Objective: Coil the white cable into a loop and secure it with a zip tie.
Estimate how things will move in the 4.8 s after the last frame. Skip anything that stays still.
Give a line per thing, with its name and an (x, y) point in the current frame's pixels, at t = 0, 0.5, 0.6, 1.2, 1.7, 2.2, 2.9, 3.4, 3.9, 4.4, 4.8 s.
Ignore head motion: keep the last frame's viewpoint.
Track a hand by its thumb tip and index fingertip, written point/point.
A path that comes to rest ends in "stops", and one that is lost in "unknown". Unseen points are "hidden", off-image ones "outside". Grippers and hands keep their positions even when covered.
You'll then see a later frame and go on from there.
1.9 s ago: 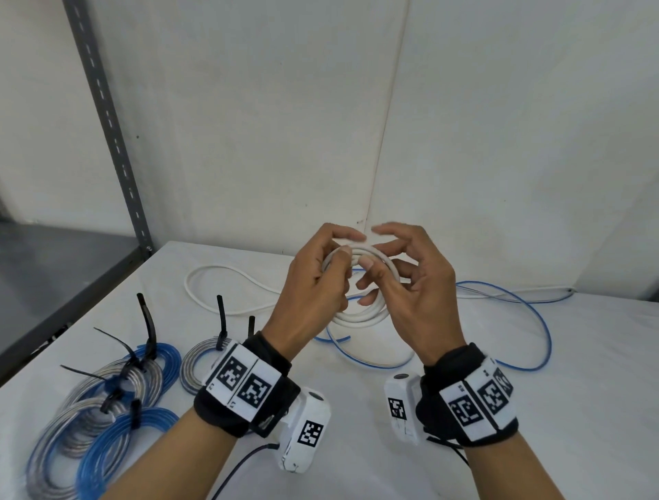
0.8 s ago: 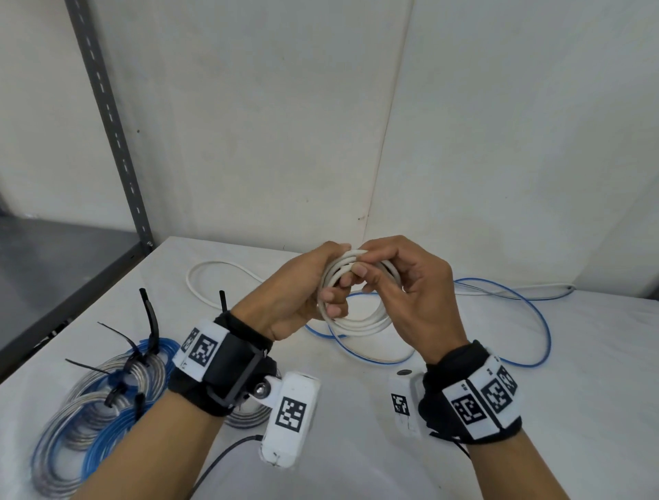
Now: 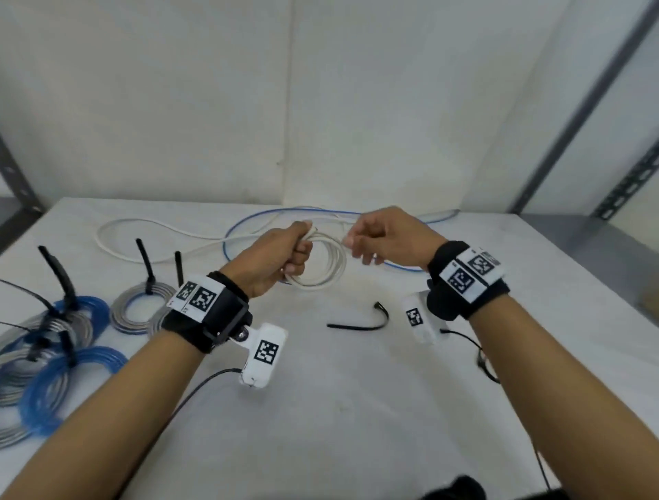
white coiled cable: (318, 261) (321, 263) (305, 253) (280, 236) (277, 241) (281, 235) (279, 233) (281, 238) stops
black zip tie: (369, 326) (344, 320) (340, 268) (293, 199) (276, 202) (287, 191) (287, 198) (289, 204) stops
left hand: (308, 223)/(297, 239) (312, 218)/(295, 243) (297, 206)/(282, 233) (274, 186)/(263, 226) (272, 190)/(273, 219) (279, 189)/(280, 214) (278, 190)/(281, 205) (280, 195)/(287, 195) stops
right hand: (346, 240)/(353, 246) (356, 315)/(357, 311) (352, 279)/(351, 278) (289, 214)/(295, 215) (284, 227)/(288, 225) (293, 193)/(288, 193) (292, 202)/(290, 216) (295, 202)/(290, 212) (294, 204)/(291, 215) (294, 202)/(298, 215) (295, 207)/(298, 218)

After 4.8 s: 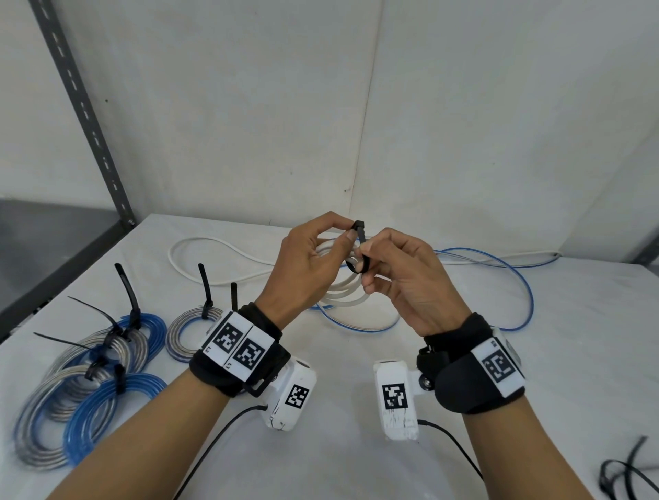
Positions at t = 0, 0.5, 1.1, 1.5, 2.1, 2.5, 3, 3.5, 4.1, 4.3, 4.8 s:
white coiled cable: (345, 282) (345, 282) (351, 286) (371, 302) (376, 316) (374, 320) (373, 319) (342, 269) (343, 265) (345, 267) (359, 252)
black zip tie: (360, 247) (361, 248) (365, 246) (386, 254) (389, 259) (392, 254) (399, 248) (328, 225) (328, 213) (335, 214) (357, 207)
left hand: (351, 230)/(357, 233) (349, 233)/(361, 229) (361, 238)/(365, 245) (375, 255)/(375, 274) (386, 260)/(370, 289) (387, 262)/(372, 290) (387, 263)/(386, 287) (329, 214)/(331, 237) (330, 212)/(336, 231) (335, 211)/(339, 236) (337, 213)/(340, 237)
right hand: (363, 247)/(366, 260) (363, 250)/(366, 262) (374, 235)/(363, 231) (399, 222)/(393, 224) (402, 225)/(398, 230) (409, 218)/(403, 222) (419, 212)/(411, 213) (370, 230)/(369, 236) (365, 241)/(360, 240) (361, 238)/(357, 235) (375, 233)/(381, 226)

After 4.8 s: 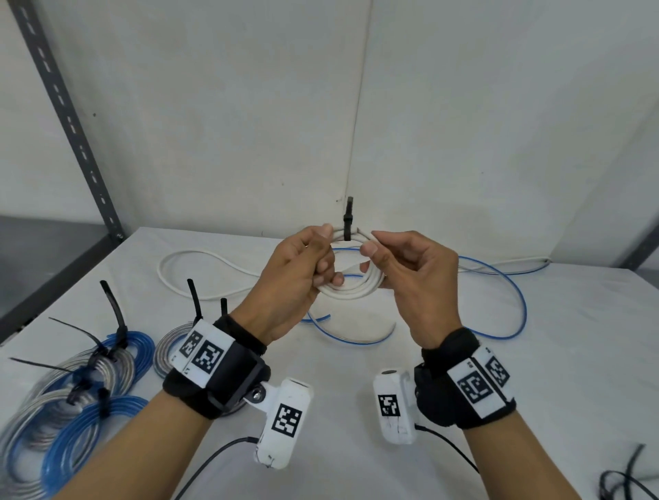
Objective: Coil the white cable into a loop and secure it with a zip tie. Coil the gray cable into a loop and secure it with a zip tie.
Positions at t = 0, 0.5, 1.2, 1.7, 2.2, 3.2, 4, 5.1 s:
white coiled cable: (351, 265) (357, 301) (373, 320) (348, 290) (191, 344) (200, 448) stops
black zip tie: (348, 220) (370, 252) (393, 246) (373, 240) (208, 278) (202, 390) stops
gray-blue translucent cable: (492, 271) (492, 271) (492, 271) (492, 271) (492, 271) (492, 271) (311, 302) (339, 220)
left hand: (328, 226)/(331, 249) (357, 249)/(361, 283) (384, 265)/(396, 290) (318, 297)/(325, 278) (192, 352)/(209, 331) (164, 375)/(174, 374) (317, 259)/(306, 284) (273, 177)/(279, 200)
right hand: (366, 246)/(372, 238) (377, 234)/(360, 252) (397, 223)/(385, 251) (373, 223)/(356, 250) (220, 302)/(218, 317) (217, 403)/(228, 400) (297, 300)/(294, 297) (384, 216)/(376, 219)

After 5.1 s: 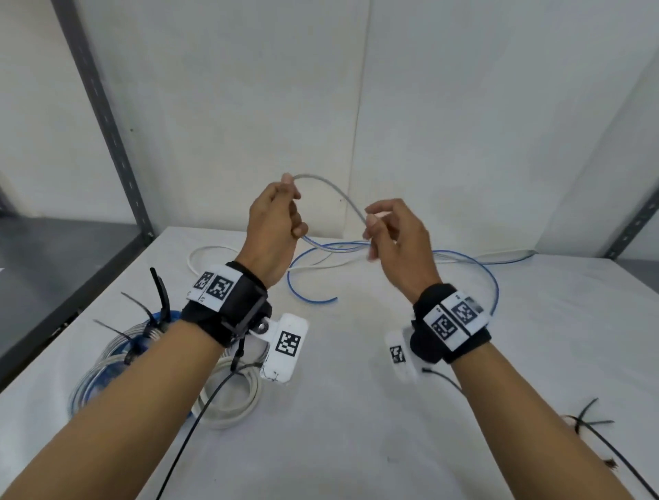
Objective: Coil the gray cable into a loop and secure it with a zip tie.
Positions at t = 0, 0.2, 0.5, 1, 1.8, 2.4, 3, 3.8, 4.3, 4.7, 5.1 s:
gray-blue translucent cable: (342, 216) (326, 219) (329, 224) (346, 228) (326, 218) (330, 223) (310, 221) (292, 226) (310, 239) (317, 243) (325, 269)
left hand: (289, 182)/(295, 201) (280, 199)/(291, 213) (290, 216)/(300, 226) (332, 204)/(337, 217) (313, 201)/(336, 203) (304, 202)/(321, 219) (285, 194)/(295, 206) (266, 198)/(271, 209) (289, 213)/(294, 223) (298, 214)/(304, 225) (328, 207)/(327, 237)
right hand: (377, 212)/(371, 215) (354, 220)/(346, 224) (347, 232)/(343, 234) (349, 225)/(346, 233) (329, 232)/(320, 232) (310, 253)/(317, 261) (312, 258)/(324, 262) (319, 260)/(324, 262) (322, 258)/(311, 252) (320, 259)/(315, 255) (338, 263)/(335, 271)

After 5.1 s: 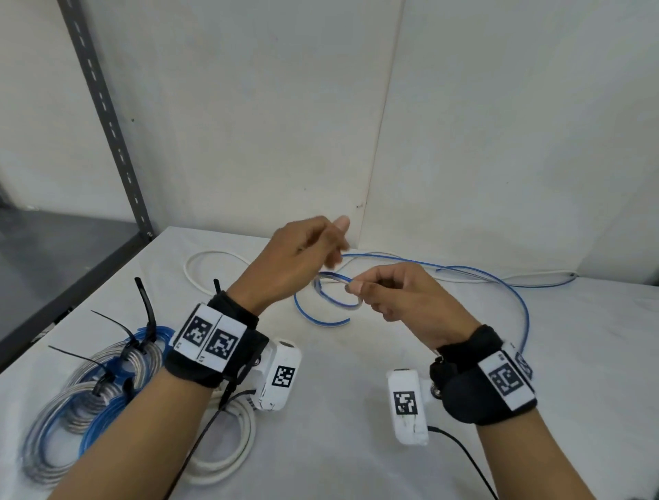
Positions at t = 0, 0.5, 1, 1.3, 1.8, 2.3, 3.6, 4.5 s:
gray-blue translucent cable: (339, 289) (350, 282) (348, 271) (336, 250) (354, 276) (353, 238) (351, 243) (358, 254)
left hand: (347, 218)/(344, 252) (360, 238)/(344, 271) (358, 231)/(331, 263) (327, 209)/(311, 240) (346, 225)/(357, 247) (334, 221)/(340, 221) (334, 203)/(344, 227) (351, 239)/(355, 242)
right hand: (355, 284)/(351, 293) (372, 251)/(369, 256) (411, 225)/(411, 227) (364, 250)/(371, 258) (374, 261)/(381, 259) (396, 236)/(398, 235) (373, 248)/(387, 246) (382, 242)/(391, 242)

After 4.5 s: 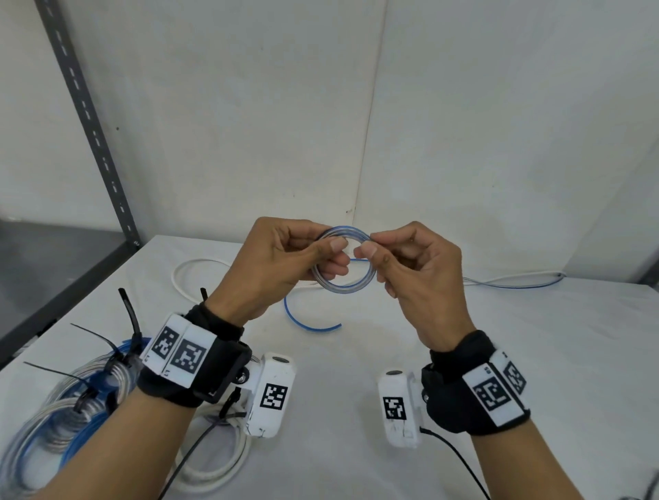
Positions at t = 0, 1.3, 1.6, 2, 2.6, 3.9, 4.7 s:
gray-blue translucent cable: (345, 260) (341, 294) (331, 260) (328, 251) (328, 247) (341, 268) (329, 247)
left hand: (337, 245)/(342, 248) (332, 247)/(329, 282) (317, 212)/(303, 248) (308, 216)/(307, 250) (299, 198)/(286, 236) (337, 234)/(339, 261) (306, 208)/(313, 242)
right hand: (368, 247)/(378, 247) (356, 278)/(363, 273) (373, 248)/(377, 244) (357, 252)/(366, 249) (364, 244)/(364, 244) (369, 253)/(361, 239) (360, 244)/(357, 237)

